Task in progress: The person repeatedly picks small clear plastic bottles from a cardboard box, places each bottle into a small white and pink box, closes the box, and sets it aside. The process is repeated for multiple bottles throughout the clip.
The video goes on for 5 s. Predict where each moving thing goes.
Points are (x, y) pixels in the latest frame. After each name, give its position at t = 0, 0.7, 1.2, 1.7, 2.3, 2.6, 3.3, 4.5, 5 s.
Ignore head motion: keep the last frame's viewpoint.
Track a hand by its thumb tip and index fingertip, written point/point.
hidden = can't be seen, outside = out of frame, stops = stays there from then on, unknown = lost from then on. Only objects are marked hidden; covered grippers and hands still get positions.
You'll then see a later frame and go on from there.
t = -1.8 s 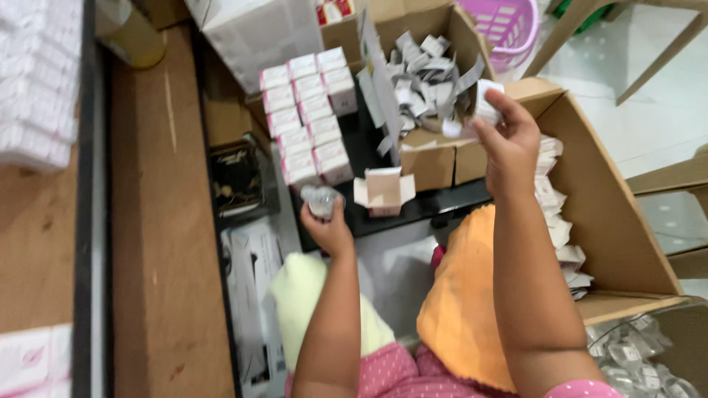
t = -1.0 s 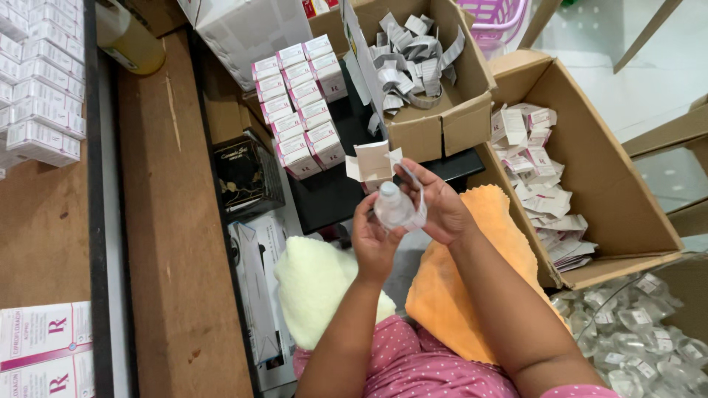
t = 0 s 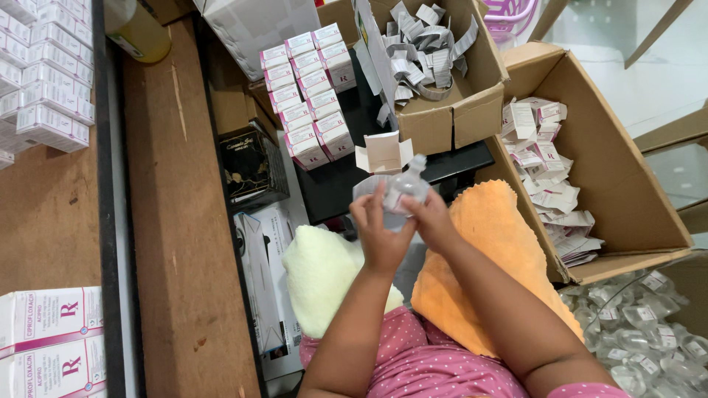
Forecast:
small clear plastic bottle: (407, 188) (401, 189) (400, 184) (419, 164) (378, 157) (381, 154) (381, 159) (384, 168) (383, 173)
folded paper leaflet: (389, 199) (393, 199) (391, 193) (411, 172) (380, 168) (384, 165) (388, 171) hidden hidden
small white and pink box: (384, 156) (384, 156) (384, 156) (379, 166) (378, 170) (379, 169) (380, 173) stops
left hand: (415, 219)/(381, 185) (413, 213)/(377, 181) (403, 206)/(380, 180) (381, 191)/(365, 160) (386, 198)/(365, 167) (386, 200)/(368, 168) (386, 199)/(366, 166) (385, 196)/(377, 171) (379, 193)/(348, 175)
right hand: (406, 200)/(400, 184) (408, 196)/(404, 178) (400, 195)/(400, 180) (411, 179)/(426, 157) (372, 175)/(392, 146) (373, 174)/(392, 145) (382, 180)/(397, 155) (378, 179)/(386, 159) (406, 159)/(415, 144)

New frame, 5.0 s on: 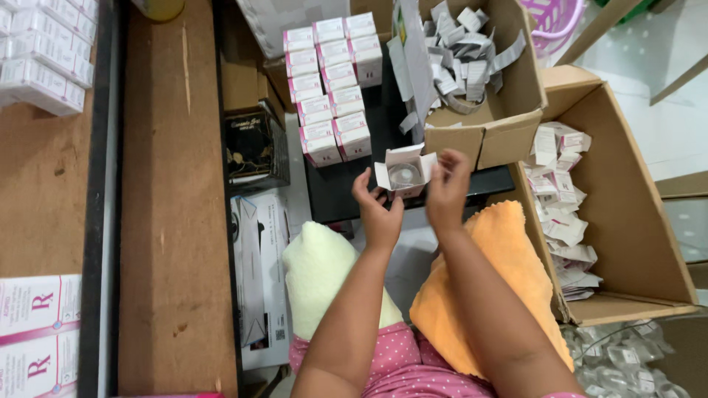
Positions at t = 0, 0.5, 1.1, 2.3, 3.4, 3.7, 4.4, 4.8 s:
small white and pink box: (406, 177) (403, 174) (401, 177) (391, 138) (395, 83) stops
left hand: (398, 196)/(367, 173) (408, 204)/(404, 181) (396, 192)/(379, 181) (383, 187)/(364, 178) (382, 183)/(375, 178) (393, 197)/(389, 188) (614, 271)/(624, 270) (548, 271)/(557, 265)
right hand: (433, 166)/(445, 151) (418, 168)/(428, 137) (408, 192)/(402, 178) (397, 148)/(395, 142) (385, 140)/(383, 123) (455, 176)/(454, 168) (600, 304)/(604, 301) (541, 324)/(550, 321)

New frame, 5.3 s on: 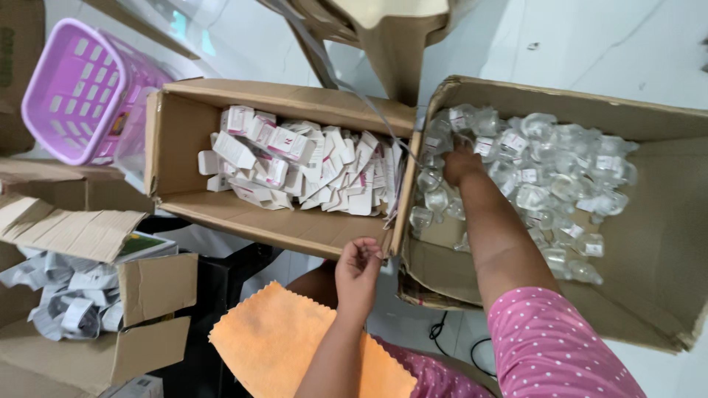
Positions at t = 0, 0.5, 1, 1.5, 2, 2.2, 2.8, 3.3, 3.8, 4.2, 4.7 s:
small clear plastic bottle: hidden hidden (408, 248) (356, 270) (332, 258) (333, 254) (332, 242) (307, 319) outside (253, 393) (262, 383)
small white and pink box: hidden hidden hidden hidden hidden hidden (351, 141) (269, 229) outside (226, 358) (227, 360)
left hand: (378, 254)/(375, 243) (382, 240)/(375, 229) (413, 258)/(371, 230) (377, 271)/(342, 246) (347, 253)/(320, 242) (347, 252)/(323, 239) (346, 237)/(319, 230) (331, 320)/(282, 308) outside (271, 392)/(239, 390) (277, 384)/(246, 384)
right hand: (452, 172)/(443, 155) (475, 158)/(491, 147) (414, 233)/(422, 220) (366, 163)/(366, 134) (374, 154)/(366, 136) (360, 145)/(359, 128) (385, 151)/(393, 114) (354, 205)/(335, 154) outside/(194, 389) (260, 322)/(248, 314) (260, 319)/(241, 318)

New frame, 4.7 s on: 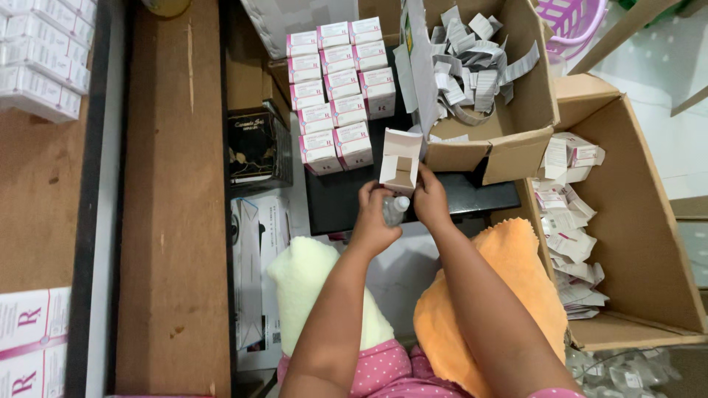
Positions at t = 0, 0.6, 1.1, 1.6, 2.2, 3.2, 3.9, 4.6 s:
small clear plastic bottle: (394, 210) (354, 194) (355, 190) (336, 177) (374, 211) (392, 214) (386, 201) (403, 202)
small white and pink box: (399, 166) (385, 157) stops
folded paper leaflet: hidden hidden hidden (542, 78) (422, 201) (412, 218) (402, 211) (394, 208)
left hand: (397, 226)/(389, 193) (371, 199)/(343, 178) (369, 199)/(335, 172) (352, 182)/(323, 173) (379, 230)/(367, 196) (391, 239)/(382, 200) (393, 213)/(357, 194) (397, 227)/(387, 213)
right hand: (419, 183)/(413, 162) (432, 178)/(434, 169) (463, 114)/(467, 111) (505, 119)/(504, 97) (437, 214)/(422, 186) (418, 220)/(412, 190) (393, 226)/(410, 186) (403, 210)/(401, 198)

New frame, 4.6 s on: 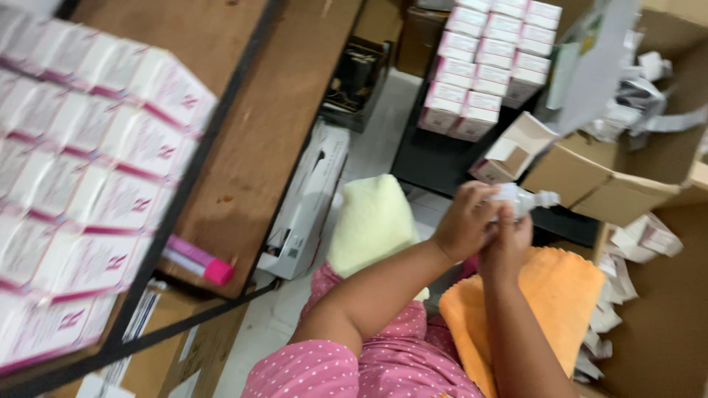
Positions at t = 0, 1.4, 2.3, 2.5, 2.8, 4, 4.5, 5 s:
small clear plastic bottle: (518, 201) (495, 200) (496, 204) (495, 210) (576, 180) (532, 177) (544, 191) (548, 194)
folded paper leaflet: (504, 202) (487, 207) (486, 212) (487, 216) (562, 185) (523, 182) (535, 196) (538, 199)
left hand: (498, 221)/(504, 202) (495, 228)/(481, 179) (488, 234)/(483, 184) (492, 246)/(475, 189) (466, 254)/(455, 205) (186, 258)/(176, 262) (183, 258)/(175, 262) (180, 260)/(175, 263)
right hand: (511, 209)/(509, 199) (475, 217)/(503, 206) (475, 227)/(511, 209) (482, 224)/(515, 211) (557, 187)/(587, 184) (523, 190)/(547, 176) (536, 200)/(564, 189) (538, 204)/(569, 190)

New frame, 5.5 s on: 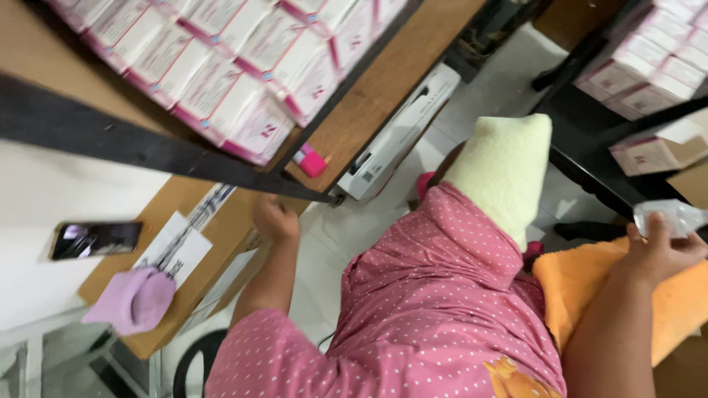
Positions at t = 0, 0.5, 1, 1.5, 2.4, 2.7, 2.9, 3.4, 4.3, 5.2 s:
small clear plastic bottle: (668, 218) (668, 225) (643, 225) (640, 225) (680, 162) (676, 163) (676, 164) (668, 165) (662, 176) (656, 172)
small white and pink box: (655, 149) (655, 149) (655, 149) (663, 164) (634, 179) (636, 178) (635, 176) (633, 179) (643, 182) (641, 175)
folded paper leaflet: (654, 219) (651, 225) (628, 225) (627, 226) (669, 173) (662, 172) (664, 174) (656, 175) hidden hidden
left hand: (281, 199)/(274, 199) (486, 190)/(489, 174) (654, 165)/(642, 158) (674, 168)/(675, 130) (634, 164)/(638, 168) (636, 164)/(640, 166) (642, 165)/(638, 163) (637, 167)/(637, 162) (650, 169)/(656, 145) (645, 168)/(648, 147)
right hand: (656, 219)/(689, 227) (652, 224)/(676, 235) (632, 227)/(655, 229) (626, 230)/(651, 228) (655, 167)/outside (647, 165)/(699, 170) (647, 167)/(695, 177) (642, 172)/(686, 182) (635, 181)/(674, 173) (656, 180)/(676, 169)

